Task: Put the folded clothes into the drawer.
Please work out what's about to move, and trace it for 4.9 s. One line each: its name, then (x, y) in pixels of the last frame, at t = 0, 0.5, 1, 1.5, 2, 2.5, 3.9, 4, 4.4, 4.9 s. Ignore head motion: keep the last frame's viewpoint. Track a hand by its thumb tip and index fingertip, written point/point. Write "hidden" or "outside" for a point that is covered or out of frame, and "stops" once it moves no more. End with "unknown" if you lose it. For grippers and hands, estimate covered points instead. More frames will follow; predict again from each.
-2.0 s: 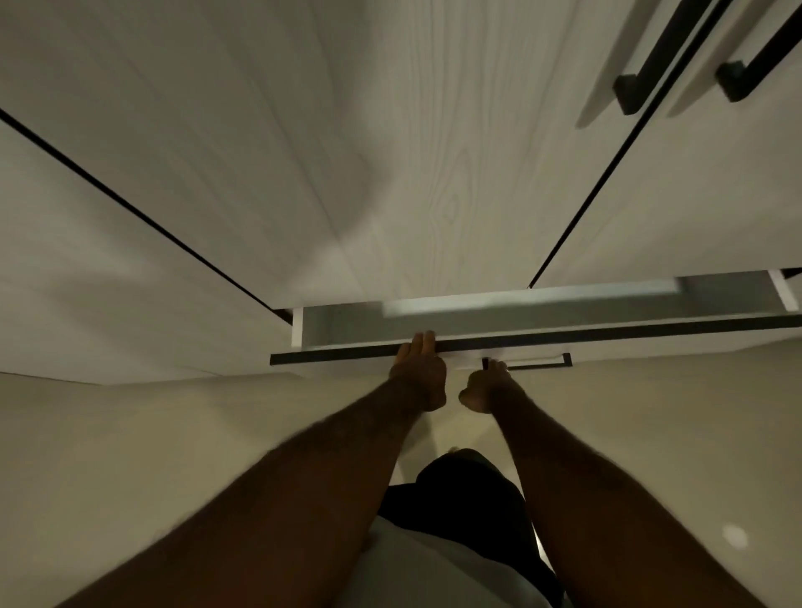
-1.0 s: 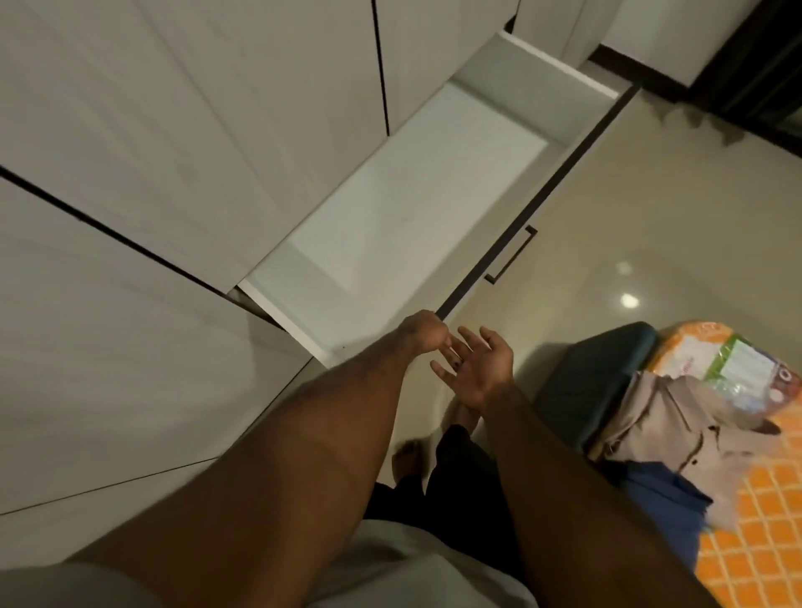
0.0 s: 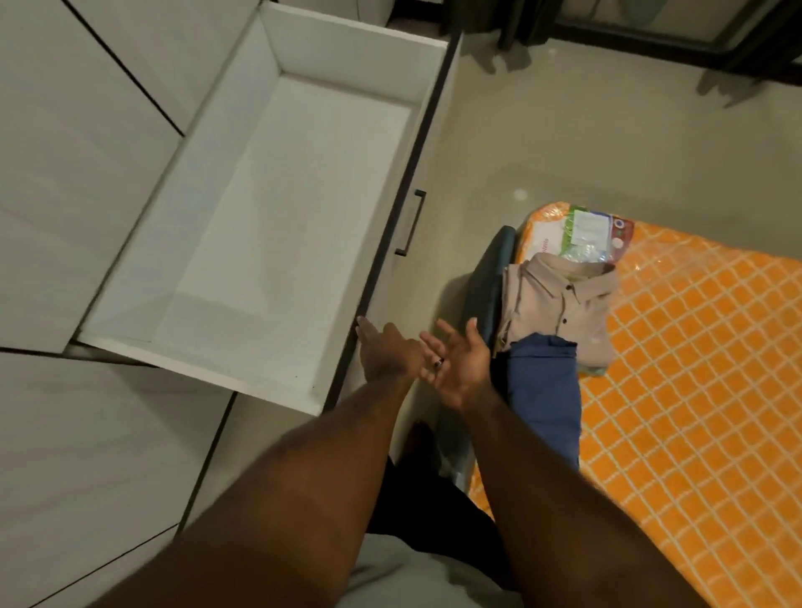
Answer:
folded blue pants: (546, 395) (548, 419) (554, 423) (580, 405) (420, 285) (203, 286) (214, 334) (212, 333) stops
left hand: (409, 340)/(392, 329) (532, 414)/(520, 418) (561, 415)/(544, 411) (590, 392)/(588, 376) (399, 271)/(410, 266) (173, 285)/(187, 270) (190, 311)/(173, 321) (192, 312)/(181, 329) (186, 287)/(188, 293) (302, 232)/(307, 238)
right hand: (471, 319)/(435, 322) (595, 405)/(586, 410) (576, 414)/(577, 413) (611, 385)/(607, 394) (430, 250)/(416, 271) (208, 292)/(217, 276) (229, 328)/(233, 314) (226, 328)/(243, 313) (231, 255)/(241, 276) (397, 209)/(367, 231)

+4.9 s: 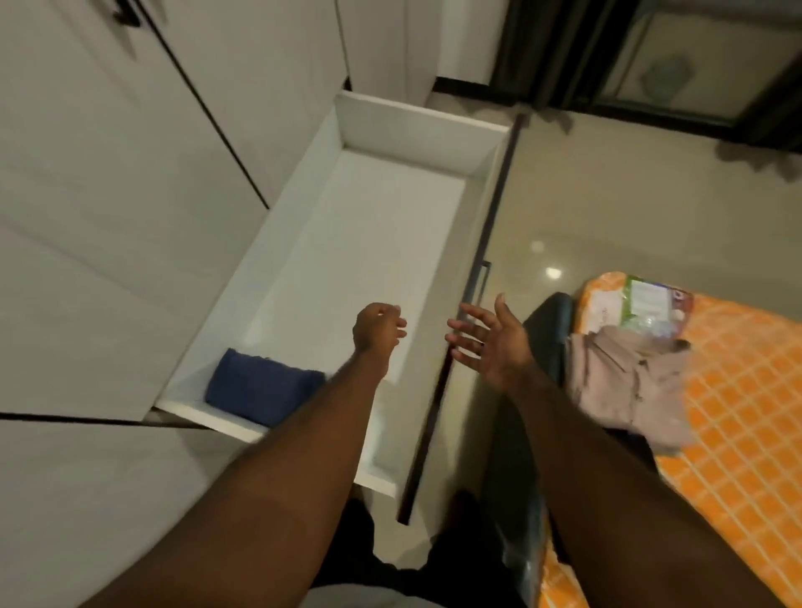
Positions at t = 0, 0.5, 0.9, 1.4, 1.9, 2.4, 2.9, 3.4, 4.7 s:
folded dark navy pants: (627, 458) (627, 458) (645, 515) (666, 513) (682, 499) (519, 348) (318, 302) (304, 322) (284, 333)
left hand: (395, 310)/(399, 316) (586, 429)/(589, 433) (621, 515)/(581, 503) (673, 525)/(640, 508) (691, 505)/(675, 507) (498, 358)/(507, 356) (297, 317)/(301, 314) (281, 320)/(286, 334) (328, 293)/(312, 295)
right hand: (497, 295)/(459, 312) (699, 456)/(647, 456) (679, 497)/(662, 497) (692, 493)/(663, 496) (717, 465)/(743, 465) (546, 308)/(535, 305) (307, 275)/(320, 258) (289, 305)/(286, 292) (366, 253)/(373, 252)

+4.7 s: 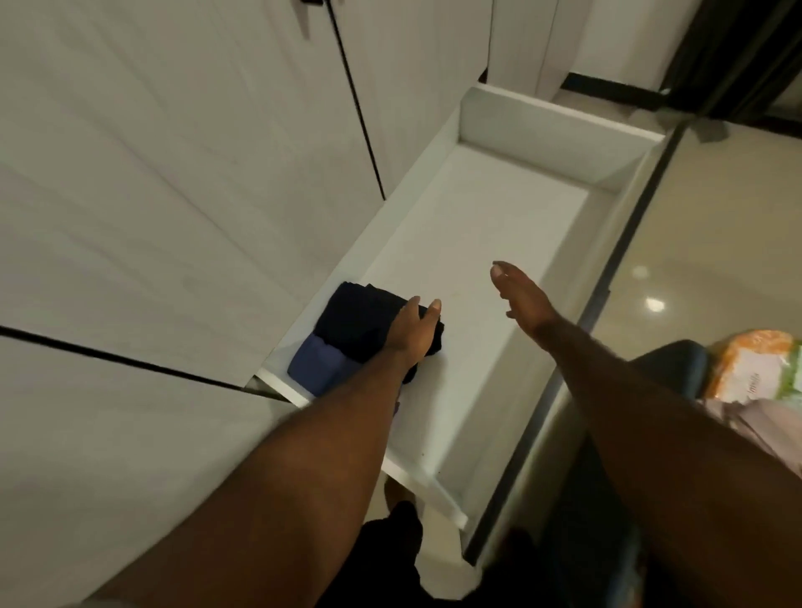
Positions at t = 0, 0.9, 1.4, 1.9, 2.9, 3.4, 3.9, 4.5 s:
folded black pants: (716, 607) (716, 607) (716, 607) outside outside outside (789, 435) (536, 330)
left hand: (437, 301)/(417, 297) (734, 393)/(692, 402) (798, 544)/(758, 546) (725, 599)/(676, 563) outside outside outside (499, 351)/(483, 321)
right hand: (491, 267)/(492, 264) outside outside outside outside outside/(791, 597) (789, 466)/(728, 410) (573, 316)/(558, 311)

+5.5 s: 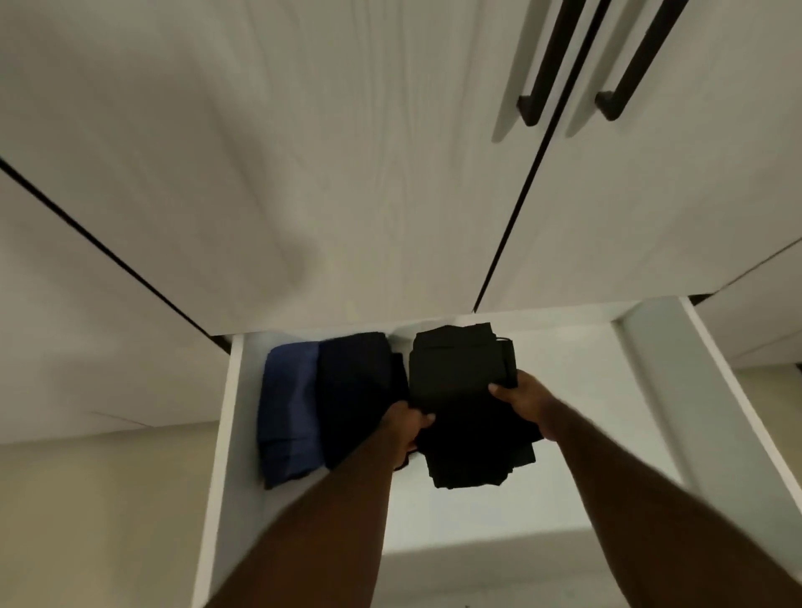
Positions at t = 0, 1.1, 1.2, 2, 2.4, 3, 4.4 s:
folded black pants: (467, 404) (448, 386) stops
left hand: (433, 421)/(427, 414) (408, 401)/(406, 406) (398, 400)/(396, 405) (445, 592)/(443, 589) outside outside outside
right hand: (486, 388)/(489, 382) (538, 405)/(531, 405) (547, 416)/(534, 415) outside outside outside outside

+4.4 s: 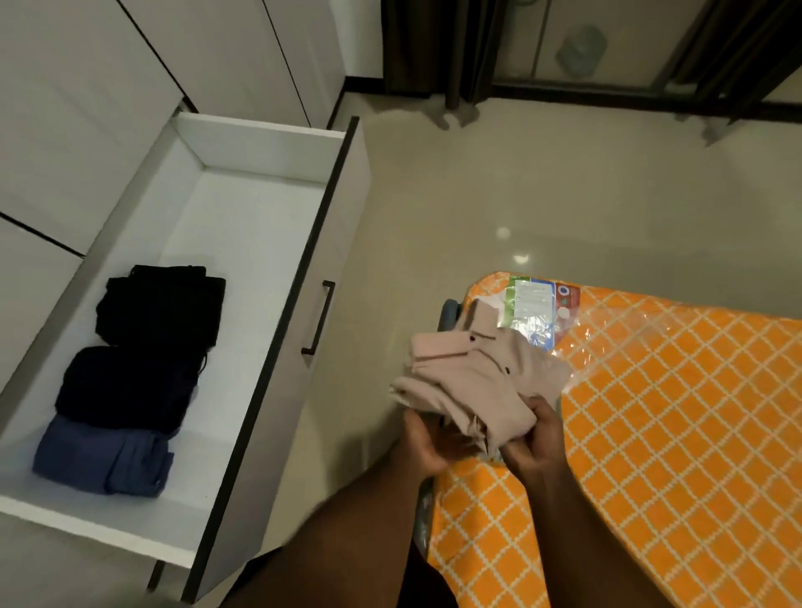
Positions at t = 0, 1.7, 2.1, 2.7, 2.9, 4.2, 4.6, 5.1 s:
folded pink shirt: (482, 380) (218, 208) (211, 229) (202, 231) (191, 233) stops
left hand: (422, 390)/(458, 403) (159, 196)/(154, 200) (163, 224)/(158, 230) (155, 233)/(145, 233) (172, 226)/(164, 238) (340, 329)/(360, 352) (411, 381)/(422, 408) (423, 396)/(433, 421)
right hand: (510, 394)/(498, 379) (229, 195)/(242, 191) (223, 219)/(231, 208) (216, 224)/(249, 228) (218, 206)/(235, 220) (437, 316)/(410, 322) (502, 423)/(475, 417) (509, 436)/(493, 438)

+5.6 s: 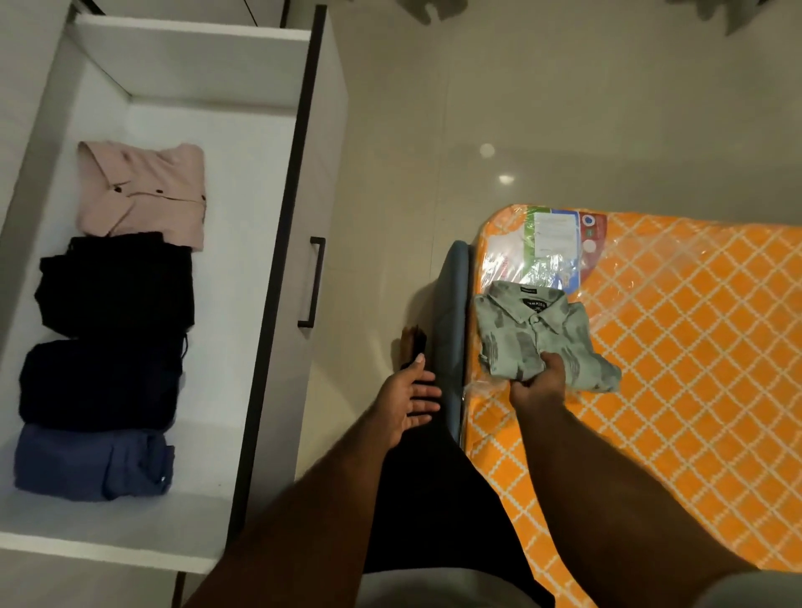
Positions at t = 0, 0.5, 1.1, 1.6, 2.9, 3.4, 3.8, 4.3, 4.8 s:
folded green patterned shirt: (539, 336) (357, 247) (105, 163) (158, 94) (148, 117) stops
left hand: (421, 360)/(437, 382) (292, 281)/(350, 289) (67, 162)/(84, 163) (128, 95)/(113, 94) (131, 151)/(105, 143) (179, 243)/(168, 248) (251, 399)/(237, 366) (283, 398)/(272, 389) (256, 392)/(244, 385)
right hand: (539, 348)/(535, 349) (398, 259)/(390, 242) (158, 157)/(158, 135) (180, 96)/(191, 89) (156, 100)/(187, 134) (115, 140)/(153, 182) (166, 265)/(199, 299) (242, 314)/(259, 340) (193, 300)/(230, 334)

